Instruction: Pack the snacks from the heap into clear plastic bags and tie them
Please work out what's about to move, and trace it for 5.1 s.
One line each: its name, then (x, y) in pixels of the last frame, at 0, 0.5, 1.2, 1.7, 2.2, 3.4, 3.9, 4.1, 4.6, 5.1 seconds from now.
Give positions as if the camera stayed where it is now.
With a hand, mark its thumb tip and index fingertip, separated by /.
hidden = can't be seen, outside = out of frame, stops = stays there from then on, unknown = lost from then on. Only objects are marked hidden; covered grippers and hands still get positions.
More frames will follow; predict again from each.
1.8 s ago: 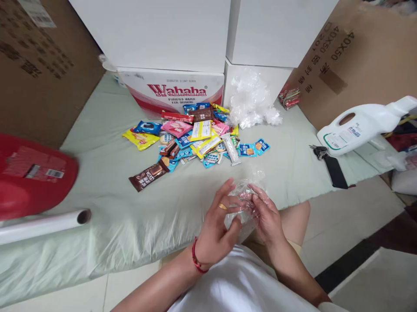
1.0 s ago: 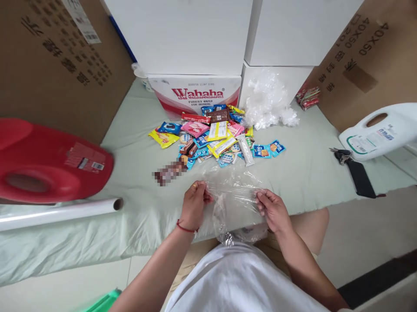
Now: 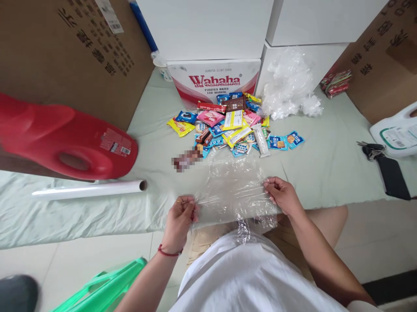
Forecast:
clear plastic sheet: (233, 192) (244, 189) (249, 188) (241, 190) (241, 190) (241, 190) (241, 190) (241, 190) (241, 190) (229, 198)
pair of yellow wafer packets: (235, 127) (235, 127) (235, 127) (233, 127) (233, 131) (233, 138) (237, 155) (229, 182) stops
left hand: (197, 198)/(193, 199) (234, 189)/(235, 184) (226, 187)/(225, 174) (214, 173)/(214, 161) (214, 174)/(214, 161) (213, 172)/(214, 161) (214, 173)/(214, 160) (213, 173)/(214, 160) (212, 171)/(214, 160) (189, 179)/(197, 169)
right hand: (264, 183)/(265, 184) (264, 185)/(261, 187) (280, 169)/(282, 160) (246, 128)/(237, 117) (242, 127)/(240, 125) (234, 148)/(225, 127) (230, 173)/(230, 144) (223, 199)/(225, 173) (225, 196)/(224, 174) (272, 222)/(256, 212)

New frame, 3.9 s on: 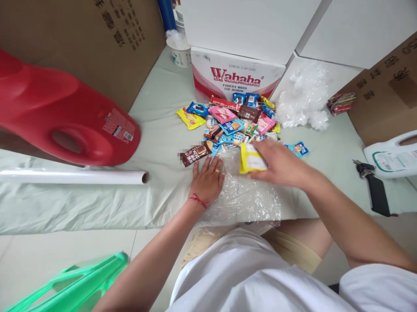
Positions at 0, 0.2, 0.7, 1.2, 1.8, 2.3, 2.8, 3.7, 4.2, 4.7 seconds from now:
clear plastic sheet: (246, 196) (246, 196) (246, 196) (237, 200) (236, 203) (234, 205) (237, 198) (240, 200) (228, 201) (233, 195)
pair of yellow wafer packets: (254, 159) (239, 185) (235, 185) (240, 186) (240, 186) (232, 188) (264, 195) (276, 236) (279, 219) (285, 196)
left hand: (223, 173)/(223, 159) (222, 173)/(223, 159) (222, 171)/(222, 160) (202, 178)/(211, 168) (197, 226)/(208, 217) (228, 176)/(235, 179) (233, 178)/(237, 169) (224, 158)/(221, 160) (175, 169)/(177, 173) (181, 170)/(181, 173)
right hand: (246, 176)/(247, 147) (233, 202)/(235, 174) (232, 198)/(233, 175) (278, 228)/(266, 218) (272, 230)/(258, 226) (236, 199)/(234, 175) (263, 205)/(270, 185) (271, 240)/(275, 219) (284, 217)/(269, 210) (287, 196)/(274, 191)

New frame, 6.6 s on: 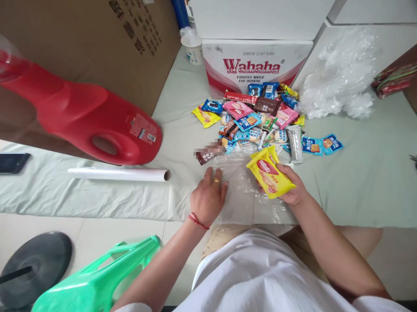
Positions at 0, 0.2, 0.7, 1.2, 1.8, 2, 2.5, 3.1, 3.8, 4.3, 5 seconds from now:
clear plastic sheet: (242, 191) (248, 185) (253, 194) (252, 198) (252, 198) (252, 198) (253, 195) (247, 193) (251, 179) (250, 178) (261, 173)
pair of yellow wafer packets: (270, 172) (291, 184) (270, 172) (250, 179) (249, 181) (253, 179) (253, 179) (253, 179) (253, 179) (253, 179) (259, 177)
left hand: (224, 183)/(219, 170) (225, 183)/(220, 170) (233, 190)/(221, 168) (232, 190)/(222, 168) (227, 186)/(223, 169) (222, 184)/(220, 168) (215, 179)/(216, 167) (213, 179)/(216, 169) (235, 207)/(235, 196) (218, 175)/(218, 185) (257, 182)/(260, 169)
right hand: (275, 166)/(262, 166) (297, 177)/(281, 176) (267, 191)/(264, 160) (249, 192)/(248, 168) (248, 191)/(245, 168) (260, 207)/(262, 173) (277, 196)/(268, 194) (265, 206)/(262, 207) (257, 170)/(258, 174) (262, 169)/(262, 167) (261, 165)/(264, 165)

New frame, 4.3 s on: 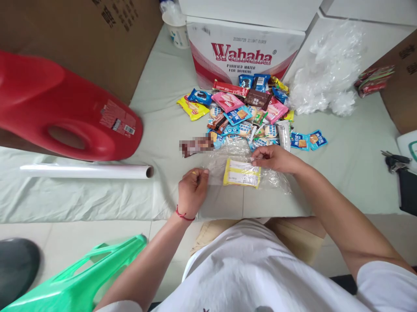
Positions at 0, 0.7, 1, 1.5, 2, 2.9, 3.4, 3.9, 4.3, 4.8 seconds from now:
clear plastic sheet: (240, 173) (251, 169) (254, 167) (253, 165) (250, 170) (247, 177) (249, 178) (270, 176) (261, 178) (264, 180)
pair of yellow wafer packets: (242, 173) (249, 173) (249, 172) (250, 173) (249, 174) (244, 178) (245, 178) (251, 175) (247, 177) (247, 177)
left hand: (206, 171)/(206, 182) (247, 178)/(250, 164) (239, 173)/(245, 160) (238, 171)/(243, 163) (237, 170)/(240, 163) (182, 166)/(182, 156) (213, 177)/(212, 176) (250, 176)/(252, 176) (259, 190)/(255, 173) (256, 190)/(256, 173)
right hand: (251, 165)/(252, 162) (251, 160)/(254, 161) (281, 174)/(280, 171) (240, 148)/(237, 140) (244, 156)/(245, 158) (249, 185)/(232, 187) (246, 202)/(237, 187) (253, 209)/(244, 198) (275, 176)/(274, 151) (297, 163)/(290, 170)

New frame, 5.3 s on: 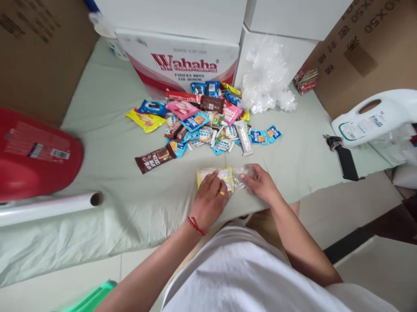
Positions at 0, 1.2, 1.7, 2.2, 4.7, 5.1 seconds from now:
clear plastic sheet: (228, 179) (213, 176) (214, 171) (245, 171) (301, 86) (301, 86)
pair of yellow wafer packets: (216, 179) (212, 177) (213, 171) (245, 171) (301, 86) (301, 86)
left hand: (226, 192)/(229, 184) (218, 205)/(225, 184) (205, 186)/(218, 175) (231, 174)/(232, 171) (197, 177)/(201, 174) (211, 154)/(208, 158)
right hand: (243, 174)/(245, 172) (214, 227)/(205, 221) (244, 209)/(238, 212) (253, 184)/(239, 174) unknown

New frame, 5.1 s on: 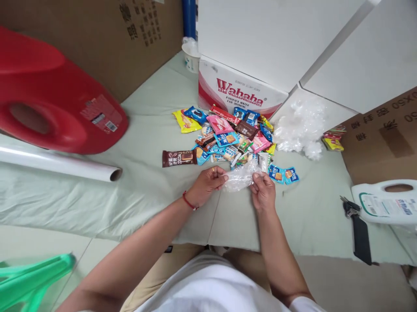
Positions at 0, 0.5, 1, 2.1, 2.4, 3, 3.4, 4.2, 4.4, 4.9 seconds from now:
clear plastic sheet: (240, 176) (229, 197) (238, 191) (239, 190) (248, 202) (244, 201) (242, 211) (221, 218) (234, 224) (229, 224)
left hand: (232, 176)/(225, 177) (234, 177)/(238, 188) (230, 173)/(227, 180) (223, 165)/(227, 170) (223, 164)/(224, 171) (226, 169)/(227, 174) (217, 168)/(223, 175) (172, 232)/(168, 219) (195, 232)/(205, 220) (193, 218)/(188, 222)
right hand: (254, 174)/(256, 176) (246, 183)/(243, 179) (259, 188)/(259, 194) (260, 198)/(260, 199) (275, 228)/(276, 228) (230, 213)/(236, 197) (260, 196)/(260, 196) (223, 180)/(222, 182) (227, 179)/(226, 181) (245, 186)/(238, 174)

